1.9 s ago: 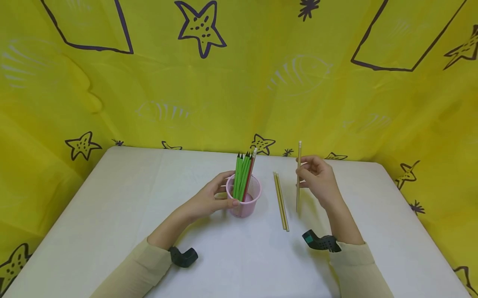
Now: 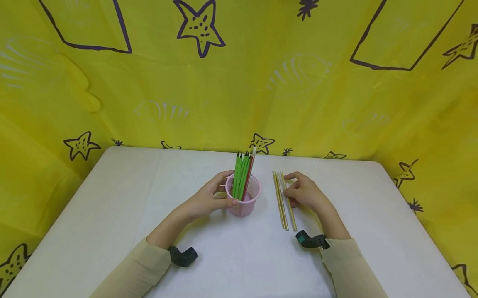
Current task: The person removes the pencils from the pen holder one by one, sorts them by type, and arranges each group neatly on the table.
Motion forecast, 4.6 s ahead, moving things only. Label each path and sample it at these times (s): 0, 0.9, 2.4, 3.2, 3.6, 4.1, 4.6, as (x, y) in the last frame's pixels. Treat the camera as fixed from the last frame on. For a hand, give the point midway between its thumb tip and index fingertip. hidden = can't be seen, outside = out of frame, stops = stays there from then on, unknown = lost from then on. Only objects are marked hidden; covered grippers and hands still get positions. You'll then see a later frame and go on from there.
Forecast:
gold pencil: hidden hidden hidden (250, 173) (253, 177) (259, 182) (267, 175)
right hand: (287, 186) (286, 187) (269, 172) (256, 174) (259, 177) (264, 180) (272, 172)

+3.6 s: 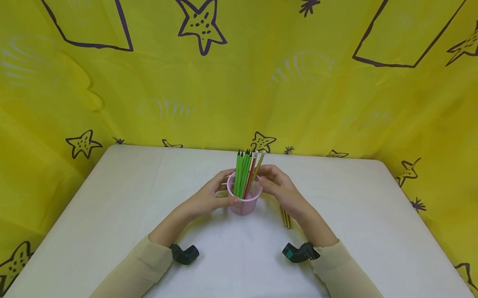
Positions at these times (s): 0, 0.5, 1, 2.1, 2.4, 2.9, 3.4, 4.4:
gold pencil: (255, 175) (260, 181) (269, 173) (292, 161) (298, 158) (303, 157) (303, 158) (301, 165)
right hand: (261, 176) (266, 179) (274, 171) (299, 155) (305, 154) (310, 153) (311, 153) (307, 158)

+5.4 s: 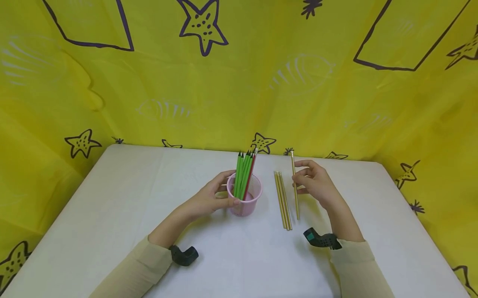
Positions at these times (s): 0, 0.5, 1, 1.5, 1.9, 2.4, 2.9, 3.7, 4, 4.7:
gold pencil: (295, 185) (295, 191) (295, 197) (294, 199) (292, 200) (290, 200) stops
right hand: (298, 171) (297, 175) (296, 179) (293, 183) (292, 184) (291, 185) (291, 183) (276, 175) (269, 173) (262, 170)

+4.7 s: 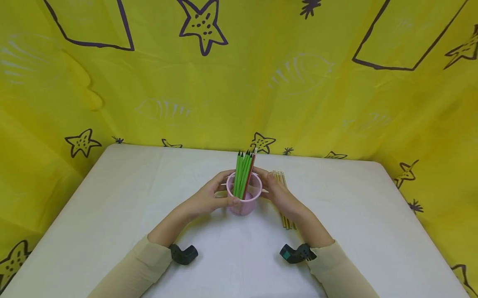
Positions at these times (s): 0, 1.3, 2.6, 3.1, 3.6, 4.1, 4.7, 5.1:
red pencil: (249, 176) (261, 180) (281, 168) (287, 166) (293, 163) (297, 163) (299, 166) (300, 168)
right hand: (262, 169) (265, 177) (289, 160) (294, 159) (301, 157) stops

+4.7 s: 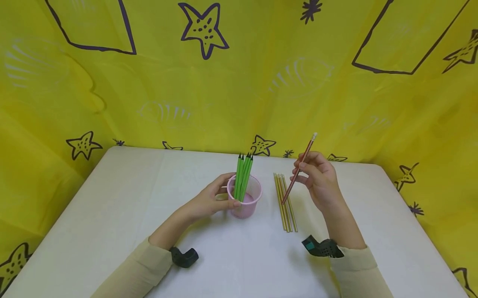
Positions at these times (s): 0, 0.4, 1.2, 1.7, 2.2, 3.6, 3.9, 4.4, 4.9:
red pencil: (300, 168) (300, 171) (298, 180) (298, 187) (298, 190) (295, 201) (292, 202) (289, 203) (287, 198)
right hand: (304, 161) (303, 162) (299, 168) (300, 173) (299, 176) (294, 188) (292, 188) (290, 186) (281, 177)

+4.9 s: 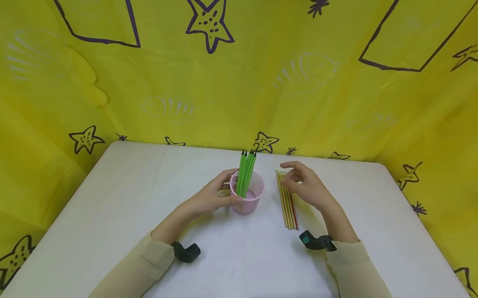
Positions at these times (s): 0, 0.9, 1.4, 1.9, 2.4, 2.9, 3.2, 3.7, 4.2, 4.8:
green pencil: hidden hidden (233, 177) (230, 180) (227, 175) (217, 163) (203, 152) (209, 165) (207, 176) (209, 179)
left hand: (245, 186) (241, 176) (239, 177) (235, 178) (231, 172) (219, 158) (207, 150) (213, 155) (214, 159) (216, 165)
right hand: (284, 174) (254, 190) (246, 195) (244, 197) (247, 195) (249, 193) (249, 193) (254, 190) stops

